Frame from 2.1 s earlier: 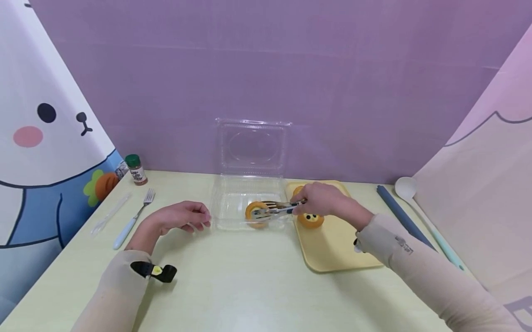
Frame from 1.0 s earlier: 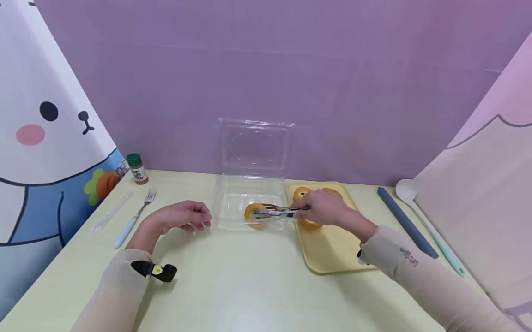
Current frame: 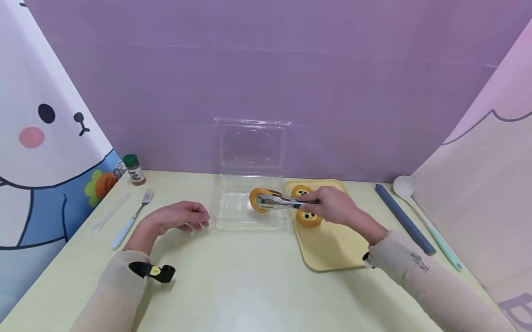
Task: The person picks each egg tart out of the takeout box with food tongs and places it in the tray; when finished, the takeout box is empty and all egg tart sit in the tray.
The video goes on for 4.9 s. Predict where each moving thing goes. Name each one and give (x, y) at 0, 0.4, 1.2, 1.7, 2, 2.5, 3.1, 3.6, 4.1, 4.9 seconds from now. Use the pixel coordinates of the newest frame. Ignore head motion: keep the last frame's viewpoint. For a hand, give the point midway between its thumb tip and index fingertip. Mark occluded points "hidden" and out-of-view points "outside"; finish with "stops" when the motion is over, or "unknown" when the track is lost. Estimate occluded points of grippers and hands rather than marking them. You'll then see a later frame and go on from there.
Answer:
metal food tongs: (287, 202) (298, 197) (329, 195) (356, 201) (365, 209) (366, 216) (362, 224) (361, 228) (361, 227) (367, 221)
egg tart with blueberries: (262, 200) (273, 192) (304, 186) (330, 190) (340, 198) (341, 205) (337, 214) stops
right hand: (298, 205) (310, 202) (342, 202) (372, 208) (381, 217) (381, 224) (375, 230) (374, 233) (374, 233) (378, 227)

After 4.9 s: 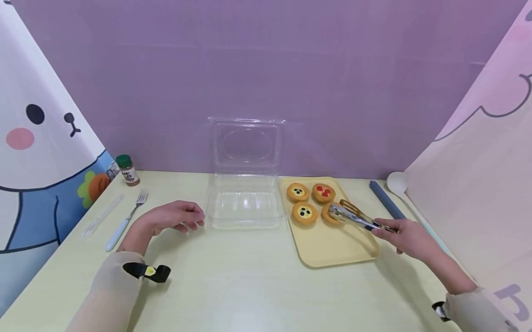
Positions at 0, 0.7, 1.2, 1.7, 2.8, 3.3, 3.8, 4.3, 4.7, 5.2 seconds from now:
metal food tongs: (361, 219) (359, 218) (359, 217) (358, 218) (357, 217) (363, 207) (374, 198) (372, 198) (372, 200) (371, 203)
right hand: (372, 225) (370, 225) (370, 225) (369, 225) (368, 224) (376, 214) (385, 206) (381, 204) (379, 206) (379, 208)

